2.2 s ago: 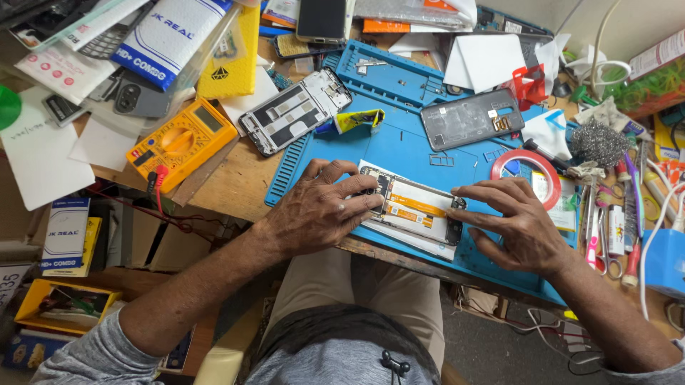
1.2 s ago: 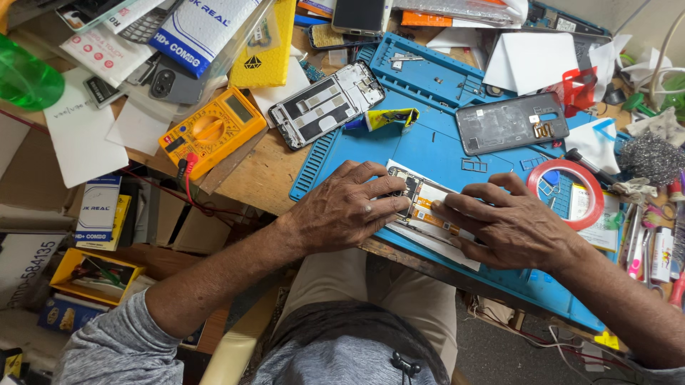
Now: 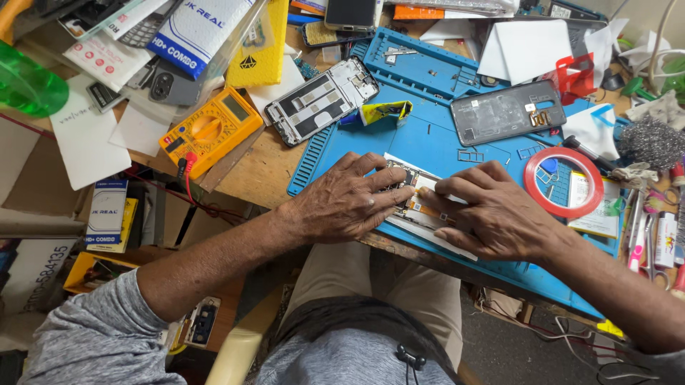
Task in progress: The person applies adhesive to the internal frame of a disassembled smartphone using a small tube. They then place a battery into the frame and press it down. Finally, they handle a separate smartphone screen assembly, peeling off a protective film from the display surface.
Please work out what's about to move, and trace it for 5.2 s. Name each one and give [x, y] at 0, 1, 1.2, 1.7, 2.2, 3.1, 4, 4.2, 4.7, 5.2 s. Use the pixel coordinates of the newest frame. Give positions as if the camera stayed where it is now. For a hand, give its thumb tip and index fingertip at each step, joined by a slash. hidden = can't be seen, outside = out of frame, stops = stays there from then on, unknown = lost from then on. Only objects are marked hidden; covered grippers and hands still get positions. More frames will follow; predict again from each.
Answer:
yellow adhesive tube: [383, 111] [383, 111] [383, 111] [383, 111] [383, 111] [383, 111] [397, 120] [449, 201] [430, 298] [448, 312]
small blue tube cap: [349, 119] [349, 119] [349, 119] [349, 119] [349, 119] [349, 119] hidden hidden hidden [402, 303]
open smartphone frame with orange ribbon cables: [428, 203] [421, 193] [420, 191] [418, 191] [416, 191] [423, 198] [437, 213] stops
left hand: [390, 213]/[412, 187] [389, 212]/[392, 196] [388, 213]/[391, 198] [386, 214]/[391, 198] [387, 216]/[388, 200] [385, 214]/[387, 200] [379, 115]/[381, 113] [422, 202]/[439, 193] [427, 324]/[431, 285] [403, 295]/[404, 285]
right hand: [443, 237]/[427, 199] [438, 215]/[410, 196] [441, 216]/[411, 197] [429, 218]/[412, 199] [426, 218]/[407, 201] [440, 210]/[426, 183] [500, 220]/[517, 186] [476, 240]/[510, 192] [435, 305]/[458, 267] [459, 321]/[471, 300]

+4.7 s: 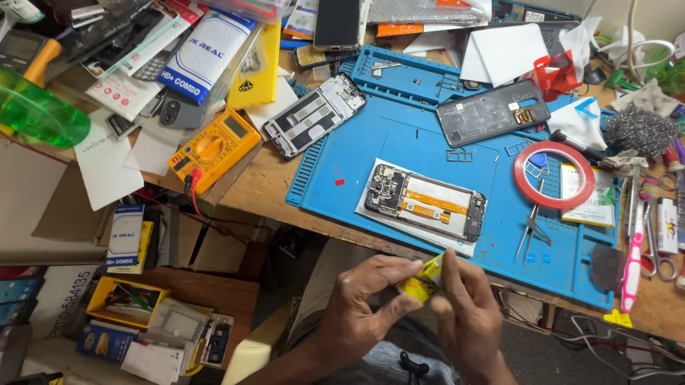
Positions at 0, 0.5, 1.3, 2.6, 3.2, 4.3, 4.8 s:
yellow adhesive tube: [424, 280] [443, 293] [551, 263] [438, 205] [507, 219] [444, 206] [459, 212]
small blue tube cap: hidden [400, 288] [331, 152] [331, 152] [331, 152] hidden hidden
left hand: [419, 301]/[420, 265] [397, 278]/[397, 269] [404, 205]/[414, 198] [510, 142]/[498, 179] [419, 211]/[428, 200] [479, 201]/[476, 196] [479, 205]/[473, 198]
right hand: [433, 289]/[449, 250] [457, 303]/[467, 282] [551, 273]/[566, 266] [446, 211]/[450, 200] [499, 221]/[509, 217] [449, 212]/[450, 200] [465, 217]/[466, 208]

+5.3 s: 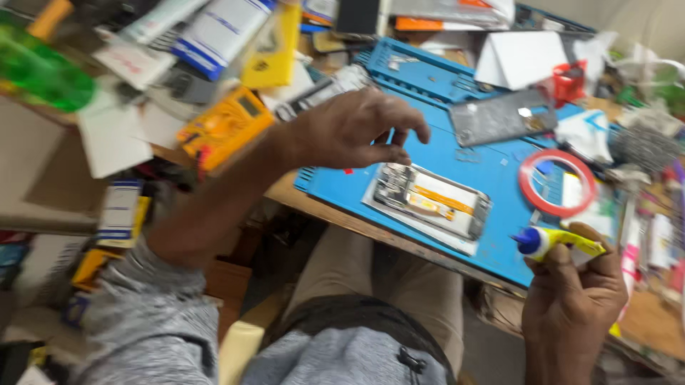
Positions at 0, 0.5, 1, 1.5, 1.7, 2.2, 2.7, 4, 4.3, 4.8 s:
yellow adhesive tube: [560, 242] [546, 229] [512, 235] [512, 235] [512, 235] [510, 234] [510, 235] [500, 241] [418, 117] [382, 114]
small blue tube cap: hidden hidden [447, 206] [448, 212] [447, 212] [447, 211] [447, 214] [460, 231] [383, 113] [350, 121]
left hand: [405, 162]/[415, 142] [346, 145]/[348, 143] [451, 211]/[458, 201] [451, 221]/[456, 207] [451, 220]/[456, 206] [451, 220]/[456, 207] [453, 223]/[456, 209] [458, 235]/[472, 218] [389, 125]/[394, 109] [387, 197]/[398, 184]
right hand: [561, 253]/[574, 240] [540, 236]/[544, 231] [518, 236]/[508, 218] [519, 236]/[508, 216] [517, 236]/[506, 217] [516, 236]/[504, 219] [515, 237]/[505, 219] [494, 239]/[489, 233] [485, 179]/[498, 143] [465, 241]/[449, 216]

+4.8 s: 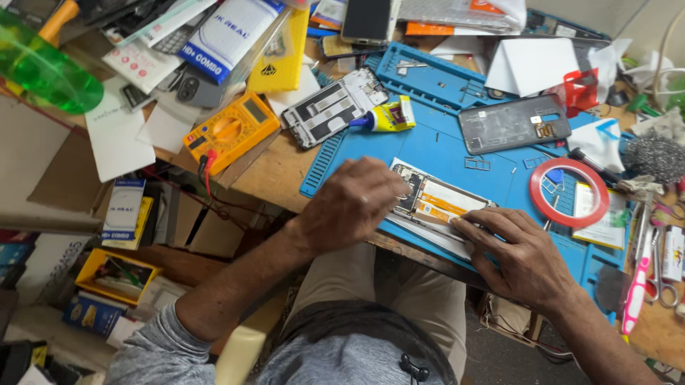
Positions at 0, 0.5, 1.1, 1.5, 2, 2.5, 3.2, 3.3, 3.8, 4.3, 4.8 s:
open smartphone frame with orange ribbon cables: [441, 203] [424, 196] [417, 194] [415, 193] [410, 187] [424, 202] [420, 200] [420, 200] [420, 200] [421, 202] [426, 204]
white backing sheet: [430, 232] [430, 232] [430, 232] [430, 232] [430, 232] [416, 222] [409, 224] stops
left hand: [393, 200]/[404, 187] [389, 223]/[402, 206] [389, 222]/[401, 204] [388, 222]/[401, 204] [385, 221]/[401, 203] [386, 201]/[398, 191] [382, 204]/[397, 190] [382, 204]/[398, 191] [382, 203]/[397, 190] [382, 206]/[397, 192] [379, 209]/[397, 192]
right hand: [470, 247]/[455, 220] [431, 217]/[427, 204] [428, 219]/[415, 204] [429, 221]/[413, 204] [423, 224]/[418, 210] [464, 224]/[454, 206] [435, 207]/[421, 192] [434, 207]/[419, 194] [450, 213]/[440, 202] [427, 198]/[426, 190] [426, 194]/[421, 185]

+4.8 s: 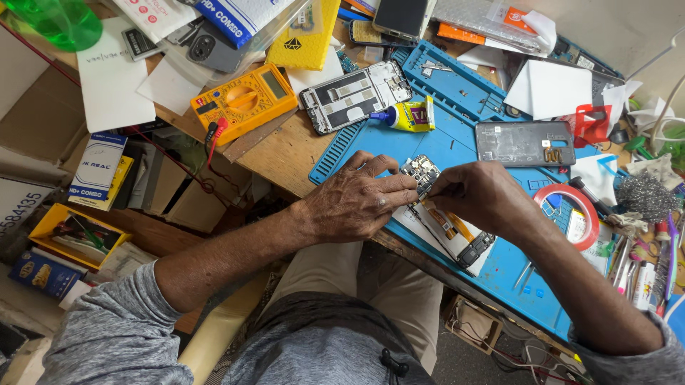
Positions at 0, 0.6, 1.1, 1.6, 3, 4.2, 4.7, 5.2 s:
left hand: [393, 211]/[413, 196] [414, 256]/[433, 217] [415, 250]/[424, 205] [408, 246]/[421, 193] [402, 217]/[419, 191] [398, 216]/[424, 194] stops
right hand: [437, 202]/[434, 193] [438, 203]/[425, 186] [457, 252]/[453, 221] [428, 262]/[437, 209] [470, 236]/[455, 202] [450, 263]/[446, 223] [482, 255]/[474, 215] [453, 244]/[449, 206]

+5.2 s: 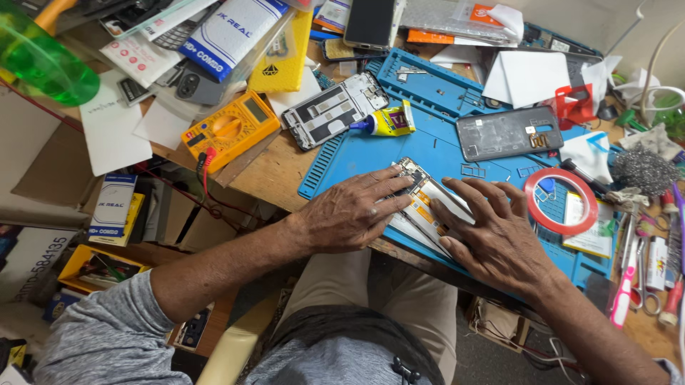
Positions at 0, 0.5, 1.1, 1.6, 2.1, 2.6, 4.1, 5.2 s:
yellow adhesive tube: [391, 121] [391, 121] [391, 121] [391, 121] [391, 121] [391, 121] [398, 124] [457, 297]
open smartphone frame with orange ribbon cables: [428, 204] [430, 206] [436, 212] [439, 223] [460, 228] stops
white backing sheet: [414, 232] [416, 229] [409, 175] [441, 251] stops
left hand: [389, 219]/[407, 197] [392, 228]/[410, 199] [398, 248]/[416, 213] [392, 250]/[408, 216] [386, 169]/[382, 166] [367, 198]/[369, 172] [380, 150]/[385, 113] [418, 314]/[428, 295]
right hand: [442, 241]/[434, 205] [435, 243]/[449, 188] [415, 258]/[423, 200] [575, 152]/[582, 127] [588, 133]/[591, 114] [642, 217]/[644, 203] [627, 218]/[649, 199] [444, 305]/[458, 277]

